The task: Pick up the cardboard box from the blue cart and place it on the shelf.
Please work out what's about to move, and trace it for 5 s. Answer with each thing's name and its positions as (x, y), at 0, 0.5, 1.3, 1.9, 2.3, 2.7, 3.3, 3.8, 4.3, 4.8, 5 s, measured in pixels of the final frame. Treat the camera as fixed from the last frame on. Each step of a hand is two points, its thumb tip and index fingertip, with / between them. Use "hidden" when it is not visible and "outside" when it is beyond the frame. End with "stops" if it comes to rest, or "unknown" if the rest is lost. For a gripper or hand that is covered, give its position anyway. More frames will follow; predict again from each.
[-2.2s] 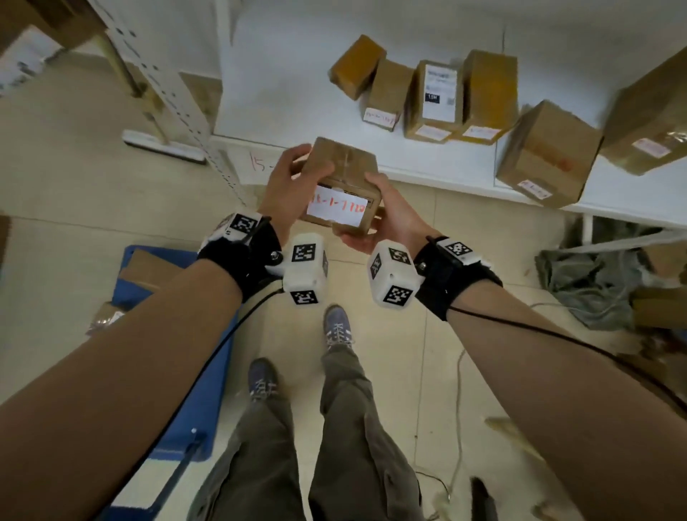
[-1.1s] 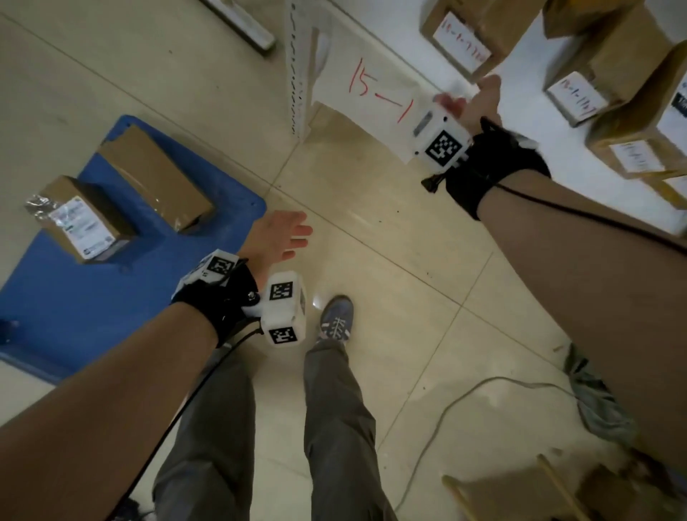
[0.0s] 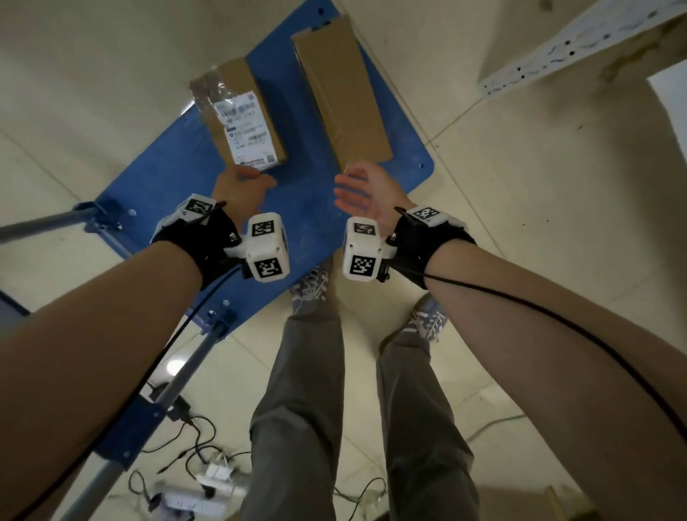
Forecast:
yellow-taped cardboard box with shipping label: (238, 118) (238, 118) (300, 224) (416, 301) (455, 319) (454, 321) (463, 303) (486, 320) (503, 335) outside outside
left hand: (275, 178)/(262, 180) (242, 167)/(213, 169) (274, 209)/(264, 224) (410, 263)/(403, 283) (464, 283)/(442, 297) (462, 285)/(451, 300) (482, 329)/(456, 266) (448, 268)/(438, 268) (537, 323)/(477, 280) outside/(662, 330) outside
right hand: (349, 169)/(343, 174) (282, 153)/(288, 148) (324, 210)/(316, 226) (439, 282)/(425, 294) (483, 300)/(467, 322) (475, 307)/(467, 317) (467, 296)/(449, 304) (507, 325)/(478, 319) (504, 347)/(491, 336) outside/(624, 421) outside

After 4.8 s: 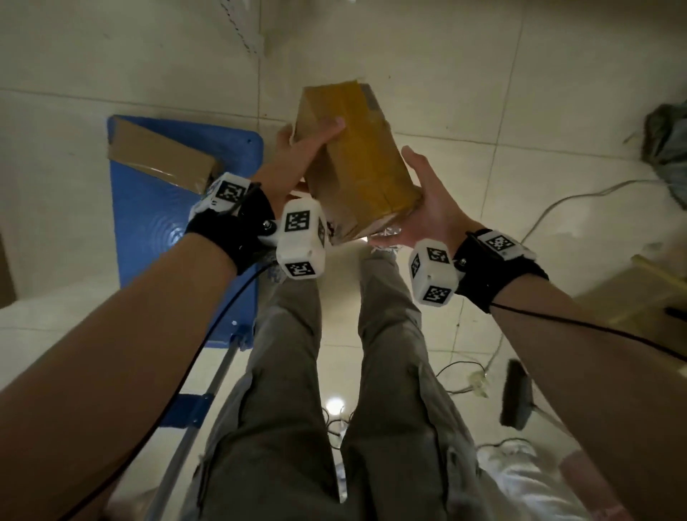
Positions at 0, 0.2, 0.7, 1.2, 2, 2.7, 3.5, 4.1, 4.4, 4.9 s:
yellow-taped cardboard box with shipping label: (357, 161) (385, 141) hidden hidden hidden hidden hidden hidden hidden hidden
left hand: (343, 121)/(299, 126) (368, 67)/(322, 102) unknown
right hand: (396, 150)/(374, 184) (450, 128)/(395, 163) unknown

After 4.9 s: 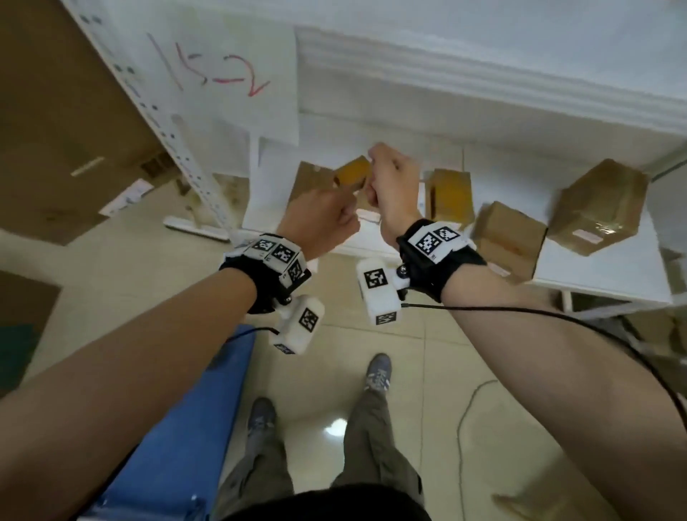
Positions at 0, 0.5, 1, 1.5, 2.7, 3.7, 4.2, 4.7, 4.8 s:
long brown cardboard box: hidden (179, 341) (179, 341) (179, 341) (190, 358) (235, 371) (277, 373) (309, 377) (312, 378)
left hand: (347, 224)/(331, 225) (183, 362)/(167, 376) (184, 390)/(183, 391) (189, 366)/(192, 371) (197, 385)/(193, 390) (227, 375)/(230, 383) (281, 376)/(268, 383) (295, 370)/(297, 376) (293, 366)/(298, 373)
right hand: (369, 158)/(376, 177) (232, 322)/(227, 330) (217, 359)/(214, 366) (202, 347)/(212, 344) (211, 371)/(219, 377) (247, 376)/(252, 384) (275, 371)/(290, 375) (309, 374)/(313, 384) (315, 372)/(318, 384)

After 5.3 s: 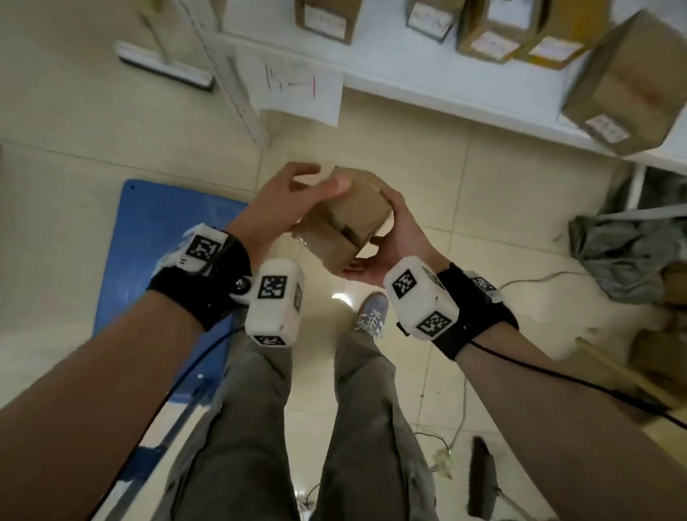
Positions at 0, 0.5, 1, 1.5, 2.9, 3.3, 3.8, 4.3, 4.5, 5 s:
long brown cardboard box: (343, 218) outside hidden hidden hidden hidden hidden hidden hidden hidden
left hand: (346, 175)/(330, 167) outside unknown
right hand: (378, 189)/(351, 226) outside/(416, 50) unknown

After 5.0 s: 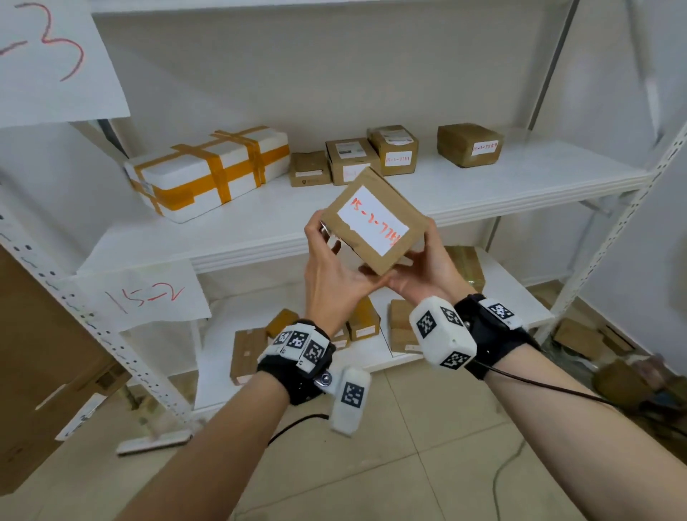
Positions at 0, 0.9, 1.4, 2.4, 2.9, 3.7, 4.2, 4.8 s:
long brown cardboard box: (375, 220) (383, 197) (427, 133) (453, 116) (440, 127) (435, 121) (433, 116) (426, 113)
left hand: (400, 270)/(331, 211) (394, 250)/(365, 201) (417, 191)/(394, 157) (375, 167)/(372, 150) (359, 164)/(362, 152) stops
right hand: (408, 216)/(386, 234) (435, 189)/(409, 203) (446, 142)/(425, 152) (455, 118)/(447, 134) (447, 133)/(441, 145) (456, 124)/(448, 120) (440, 126)/(438, 126) (483, 134)/(489, 135)

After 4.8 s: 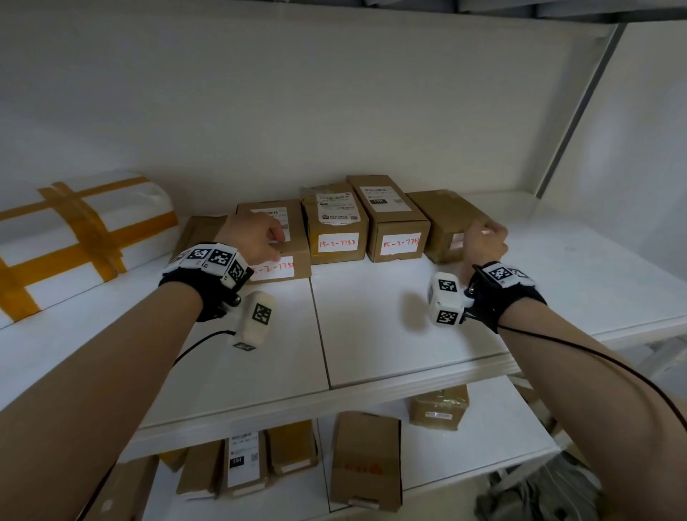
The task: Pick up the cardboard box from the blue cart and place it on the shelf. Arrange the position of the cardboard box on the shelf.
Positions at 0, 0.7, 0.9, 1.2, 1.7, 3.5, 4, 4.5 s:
left hand: (280, 254)/(283, 238) (273, 262)/(279, 236) (257, 276)/(262, 244) (190, 258)/(201, 247) outside outside unknown
right hand: (477, 226)/(486, 224) (425, 233)/(422, 232) (396, 225)/(390, 223) (324, 207)/(316, 205) outside outside outside outside

